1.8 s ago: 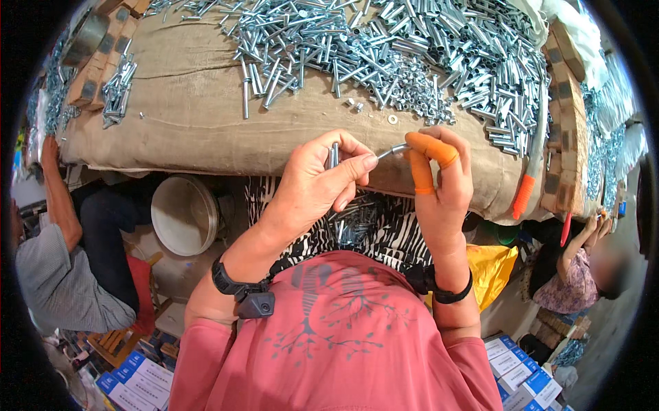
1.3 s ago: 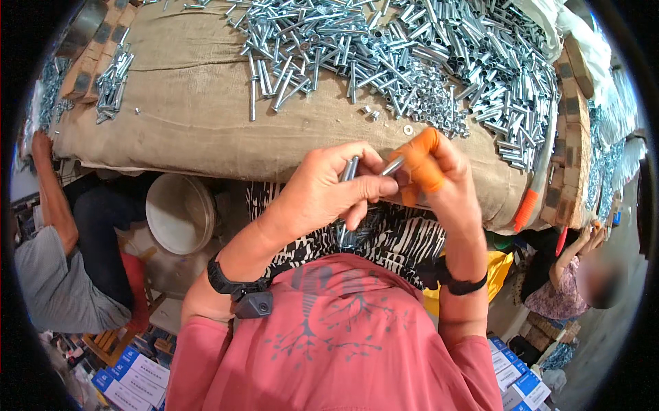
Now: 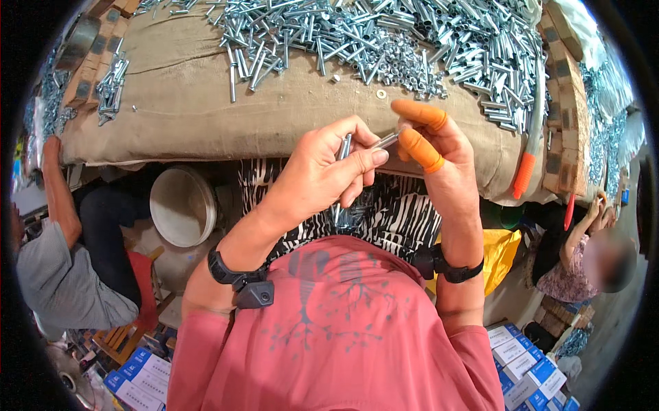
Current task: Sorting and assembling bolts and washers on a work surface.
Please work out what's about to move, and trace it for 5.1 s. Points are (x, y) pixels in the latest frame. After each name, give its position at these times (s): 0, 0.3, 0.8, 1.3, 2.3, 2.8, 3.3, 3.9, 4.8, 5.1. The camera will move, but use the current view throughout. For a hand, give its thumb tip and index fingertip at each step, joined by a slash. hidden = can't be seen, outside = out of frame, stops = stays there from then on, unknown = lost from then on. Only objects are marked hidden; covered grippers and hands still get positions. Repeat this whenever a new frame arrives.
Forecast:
steel bolt: (383, 144) (390, 151) (361, 132) hidden hidden hidden hidden hidden hidden hidden
steel sleeve: (386, 142) (392, 149) (362, 130) hidden hidden hidden hidden hidden hidden hidden
small bunch of steel bolts: (344, 148) (347, 156) (317, 142) (314, 138) (357, 178) (335, 143) (289, 119) (329, 135) (341, 157) (338, 156)
steel bolt: hidden hidden hidden (325, 117) (377, 141) (382, 130) (319, 95) (379, 125) (393, 146) (380, 152)
steel sleeve: hidden hidden hidden hidden (428, 122) (390, 123) (319, 92) (381, 123) (394, 144) (382, 152)
small hex nut: hidden hidden hidden hidden hidden hidden hidden (395, 116) (406, 140) hidden
left hand: (384, 155)/(378, 157) (385, 165)/(379, 166) (359, 153)/(354, 155) (335, 106)/(346, 97) (373, 139)/(390, 149) (368, 137)/(375, 142) (316, 108)/(315, 111) (366, 133)/(364, 138) (380, 157)/(373, 158) (369, 163)/(366, 162)
right hand: (406, 134)/(403, 108) (422, 139)/(419, 139) (467, 160)/(410, 159) (445, 88)/(436, 77) (442, 126)/(426, 104) (401, 136)/(398, 110) (353, 94)/(347, 75) (401, 121)/(390, 102) (421, 149)/(405, 131) (412, 165)/(418, 149)

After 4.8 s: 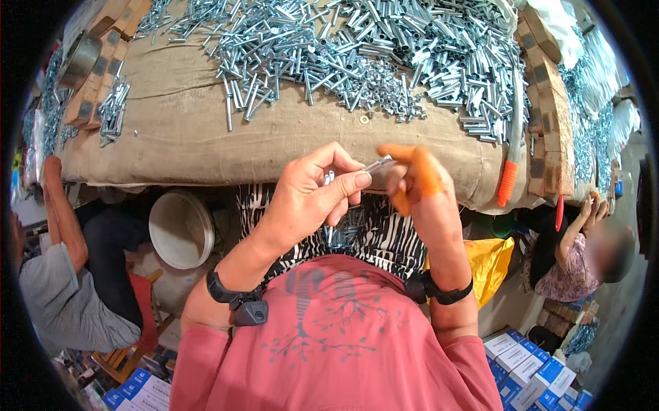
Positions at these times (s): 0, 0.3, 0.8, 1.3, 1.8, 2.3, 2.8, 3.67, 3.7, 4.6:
small bunch of steel bolts: (328, 179) (326, 178) (314, 133) hidden hidden hidden hidden hidden hidden hidden
steel sleeve: (377, 164) (366, 172) hidden hidden hidden hidden hidden hidden hidden hidden
steel bolt: hidden hidden hidden (301, 116) (366, 129) (366, 152) (349, 131) (382, 169) (383, 170) (357, 155)
steel sleeve: hidden hidden hidden hidden (413, 126) (384, 135) (350, 130) (385, 168) (386, 169) (358, 154)
steel bolt: hidden hidden hidden hidden (339, 127) (330, 140) (315, 131) (348, 157) (350, 158) (318, 148)
left hand: (364, 177)/(358, 178) (355, 183)/(353, 182) (314, 143)/(320, 108) (299, 127)/(291, 121) (354, 135)/(361, 139) (357, 154)/(359, 152) (339, 139)/(342, 141) (375, 174)/(371, 176) (376, 175)/(373, 177) (341, 159)/(341, 165)
right hand: (402, 166)/(388, 151) (395, 183)/(400, 167) (408, 132)/(404, 113) (429, 87)/(435, 83) (425, 126)/(414, 106) (392, 141)/(394, 114) (386, 126)/(388, 114) (401, 159)/(403, 150) (402, 160)/(403, 155) (408, 167)/(393, 142)

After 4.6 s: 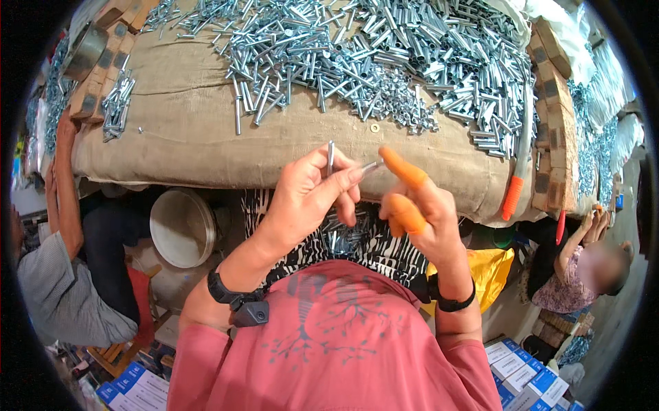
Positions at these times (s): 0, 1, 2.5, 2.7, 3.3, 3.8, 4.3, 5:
steel bolt: (331, 158) (371, 142) (399, 175) (380, 162) (363, 144) (394, 169) (401, 185) (368, 153)
steel sleeve: hidden hidden (418, 156) (385, 158) (364, 141) (395, 168) (401, 185) (369, 152)
small hex nut: hidden hidden hidden hidden (408, 133) (407, 161) (414, 180) (379, 145)
left hand: (354, 171)/(352, 176) (360, 153)/(362, 149) (391, 183)/(393, 179) (379, 171)/(382, 168) (357, 154)/(360, 153) (384, 181)/(384, 182) (388, 193)/(389, 192) (360, 163)/(361, 161)
right hand: (419, 182)/(405, 156) (436, 116)/(436, 97) (429, 161)/(427, 128) (406, 163)/(400, 140) (412, 138)/(414, 129) (412, 166)/(408, 146) (425, 164)/(418, 180) (449, 176)/(406, 144)

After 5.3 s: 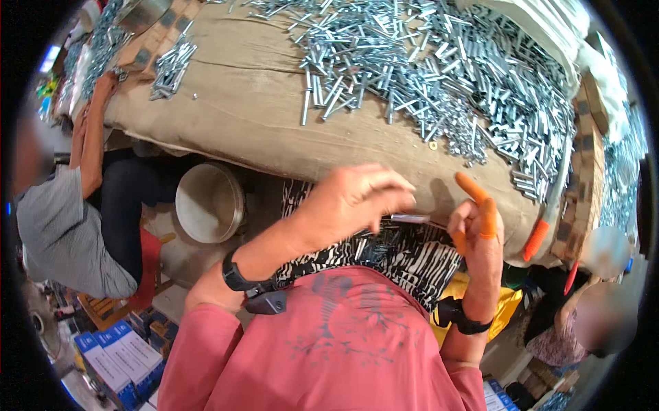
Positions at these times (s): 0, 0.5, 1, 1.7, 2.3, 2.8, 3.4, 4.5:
handful of steel bolts: hidden hidden hidden hidden hidden hidden (392, 156) (395, 170)
left hand: (398, 193)/(399, 192) (303, 106)/(291, 105) (315, 99)/(305, 88) (331, 101)/(306, 89) (317, 86)/(306, 81) (317, 89)/(303, 85) (395, 152)/(396, 167) (397, 143)/(418, 164)
right hand: (488, 196)/(460, 178) (475, 192)/(464, 173) (474, 193)/(464, 173) (470, 196)/(462, 175) (471, 196)/(462, 174) (472, 195)/(463, 174) (436, 151)/(429, 130) (421, 171)/(427, 152)

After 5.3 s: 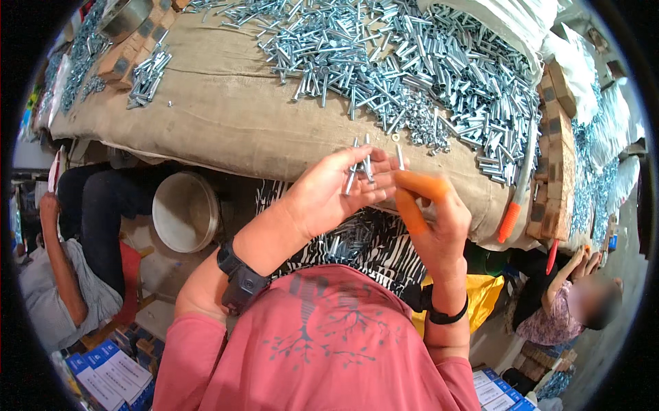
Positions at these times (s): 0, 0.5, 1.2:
handful of steel bolts: (360, 164) (371, 153) (382, 145)
left hand: (365, 147)/(383, 155) (385, 153)/(399, 148) (392, 152)/(400, 154)
right hand: (393, 198)/(403, 177) (383, 189)/(401, 152) (451, 140)/(457, 125)

